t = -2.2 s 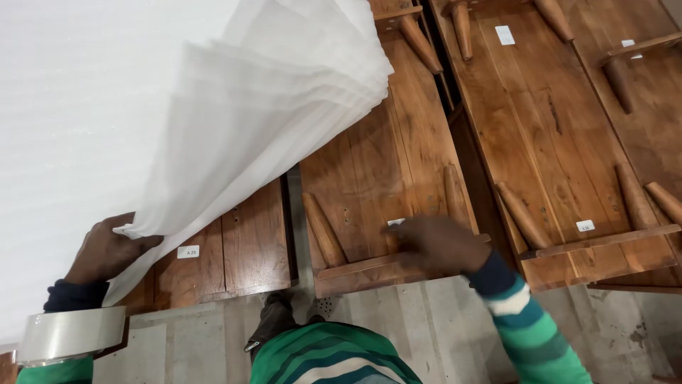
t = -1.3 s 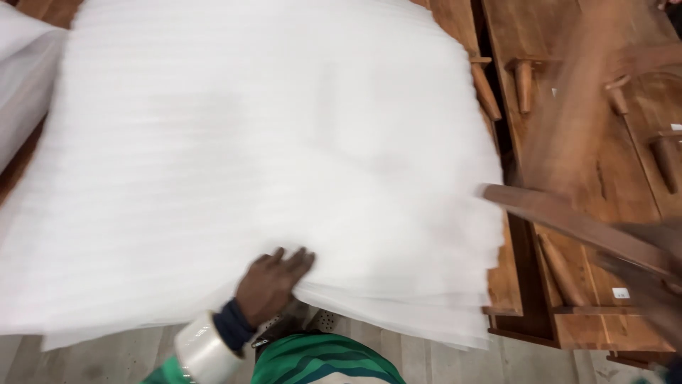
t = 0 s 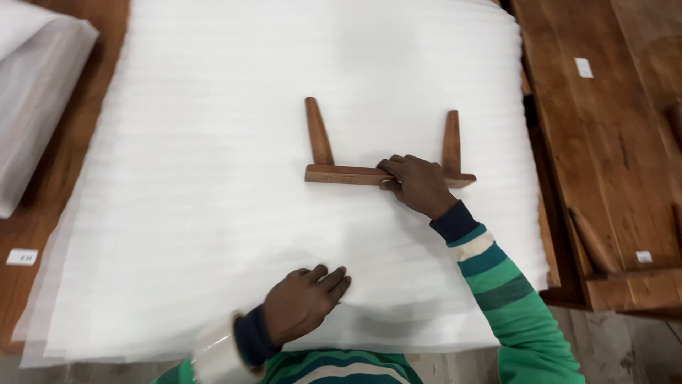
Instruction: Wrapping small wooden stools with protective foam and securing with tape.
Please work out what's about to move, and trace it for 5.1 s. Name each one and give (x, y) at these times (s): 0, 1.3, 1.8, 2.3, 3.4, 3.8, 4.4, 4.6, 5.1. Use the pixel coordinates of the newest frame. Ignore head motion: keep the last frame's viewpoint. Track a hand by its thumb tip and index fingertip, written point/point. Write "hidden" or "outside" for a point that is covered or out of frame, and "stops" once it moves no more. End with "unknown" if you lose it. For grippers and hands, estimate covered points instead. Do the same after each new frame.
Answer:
wooden two-legged stool frame: (384, 177) (368, 153) (368, 153) (368, 153) (356, 180) (349, 175) (349, 174) (347, 178) (348, 189)
wooden two-legged stool frame: hidden (504, 62) outside outside (351, 32) stops
white foam sheet: (309, 181) (309, 181) (309, 181) (309, 181) (309, 181) (309, 181) (309, 181) (309, 181) (292, 202)
roll of clear tape: (222, 354) hidden hidden hidden outside (224, 371) (205, 383) (197, 380) (147, 338)
right hand: (382, 183)/(383, 171) (499, 71)/(510, 54) (551, 19)/(559, 17) (615, 15)/(601, 15) (378, 204)/(362, 167) (372, 181)/(367, 165) (368, 176)/(364, 162) (368, 184)/(362, 167) outside

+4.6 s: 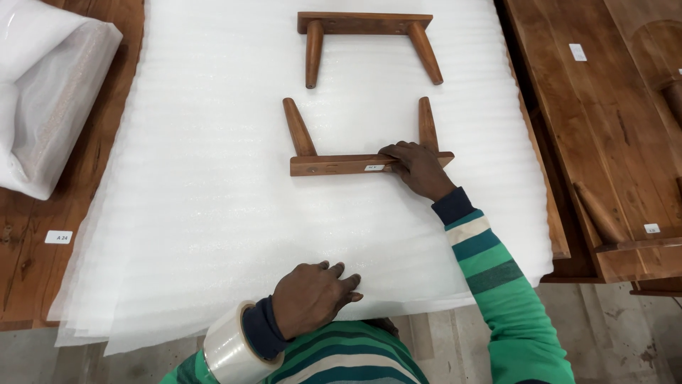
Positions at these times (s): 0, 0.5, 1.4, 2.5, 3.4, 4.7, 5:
wooden two-legged stool frame: (364, 22) (364, 22) (364, 22) (364, 22) (368, 22) (357, 100) (362, 98)
white foam sheet: (314, 149) (311, 193) (339, 151) (348, 143) (334, 147) stops
roll of clear tape: (237, 347) (205, 287) (237, 172) (266, 135) (247, 214) (228, 204) (225, 207)
left hand: (359, 299)/(351, 283) (350, 198)/(331, 191) (366, 76)/(342, 78) (338, 86)/(315, 93) (299, 140)/(281, 108) (284, 114)/(267, 104) (286, 115)/(267, 105)
right hand: (389, 168)/(382, 152) (379, 361)/(360, 339) (405, 296)/(401, 295) (390, 204)/(398, 165) (411, 61)/(428, 26) (410, 141)/(421, 111) (418, 134)/(423, 111)

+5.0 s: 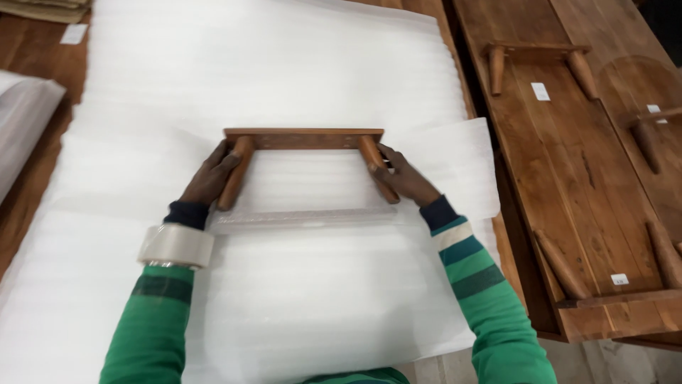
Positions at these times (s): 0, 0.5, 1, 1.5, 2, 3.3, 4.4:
wooden two-legged stool frame: (304, 139) (323, 126) (308, 155) stops
white foam sheet: (298, 181) (296, 178) (310, 114) (331, 159) (317, 216) (306, 197) (262, 210)
roll of clear tape: (176, 247) (183, 246) (167, 240) (171, 199) (226, 371) (272, 359) (220, 371)
left hand: (239, 153)/(225, 143) (244, 150)/(230, 140) (253, 141)/(224, 104) (289, 128)/(300, 74) (335, 294)/(338, 282) (322, 242)/(327, 243) (191, 239)/(166, 240)
right hand: (378, 168)/(384, 144) (439, 91)/(461, 88) (473, 132)/(475, 117) (495, 217)/(491, 212) unknown

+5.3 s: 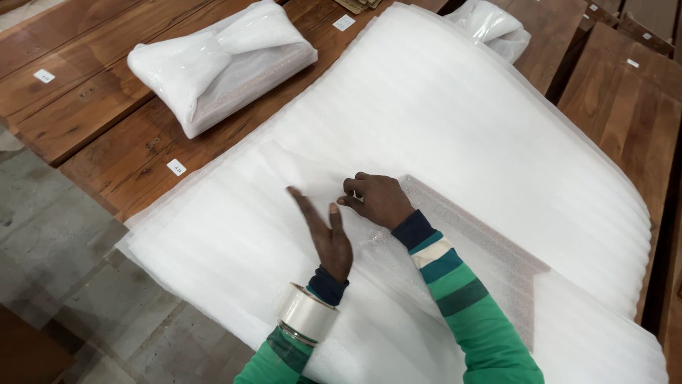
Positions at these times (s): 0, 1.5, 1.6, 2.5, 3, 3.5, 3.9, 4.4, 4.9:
white foam sheet: (400, 240) (477, 271) (481, 269) (547, 272) (522, 266) stops
roll of clear tape: (308, 313) (329, 316) (332, 319) (389, 200) (423, 186) (424, 193) (424, 194) (418, 200) (421, 200)
left hand: (332, 204)/(293, 190) (422, 252)/(446, 222) (435, 269)/(440, 237) (441, 109)/(453, 112) (436, 212)/(454, 185) (446, 227)/(443, 206) (435, 220)/(420, 218) (430, 209)/(408, 167) (408, 184)/(401, 184)
right hand: (340, 202)/(349, 196) (475, 163)/(471, 152) (525, 165)/(522, 152) (407, 236)/(426, 201) (427, 218)/(446, 193) (433, 211)/(439, 187) (417, 218)/(438, 196) (412, 224)/(434, 202) (418, 222)/(438, 194)

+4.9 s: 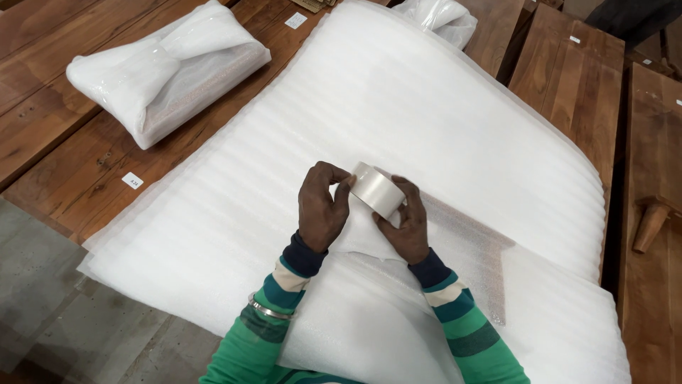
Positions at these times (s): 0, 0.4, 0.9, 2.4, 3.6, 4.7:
white foam sheet: (439, 253) (439, 253) (439, 253) (490, 283) (459, 275) (428, 271)
roll of clear tape: (377, 191) (397, 216) (404, 229) (448, 262) stops
left hand: (353, 178)/(347, 179) (324, 188)/(319, 200) (356, 214)/(345, 181) (504, 372)/(518, 332) (502, 336)/(504, 306) (491, 297)/(479, 288)
right hand: (371, 214)/(386, 184) (397, 229)/(388, 197) (407, 237)/(396, 206) (520, 323)/(515, 308) (551, 337)/(566, 326) (475, 253)/(473, 249)

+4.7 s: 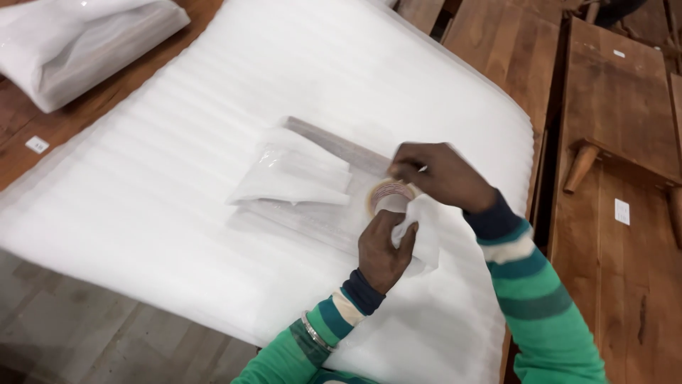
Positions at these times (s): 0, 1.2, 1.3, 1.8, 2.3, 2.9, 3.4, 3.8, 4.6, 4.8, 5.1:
white foam sheet: (330, 197) (344, 177) (347, 176) (355, 173) (353, 191) stops
roll of clear tape: (390, 198) (427, 184) (441, 198) (467, 217) (463, 225) (465, 223) (473, 228) (479, 247) (517, 269) (489, 286) (493, 283)
left hand: (413, 224)/(401, 216) (376, 193)/(366, 198) (371, 190)/(363, 190) (360, 196)/(360, 187) (448, 246)/(436, 202) (337, 162)/(286, 132) (450, 219)/(449, 208) (464, 236)/(455, 214) (463, 226)/(461, 213) (464, 242)/(440, 236) (463, 244)/(452, 221)
right hand: (393, 181)/(394, 179) (437, 184)/(425, 176) (444, 196)/(434, 192) (448, 216)/(447, 218) (443, 226)/(447, 224) (445, 225)/(450, 220) (454, 227)/(452, 214) (460, 239)/(466, 217) (482, 259)/(480, 259) (450, 278)/(453, 271) (456, 276)/(486, 256)

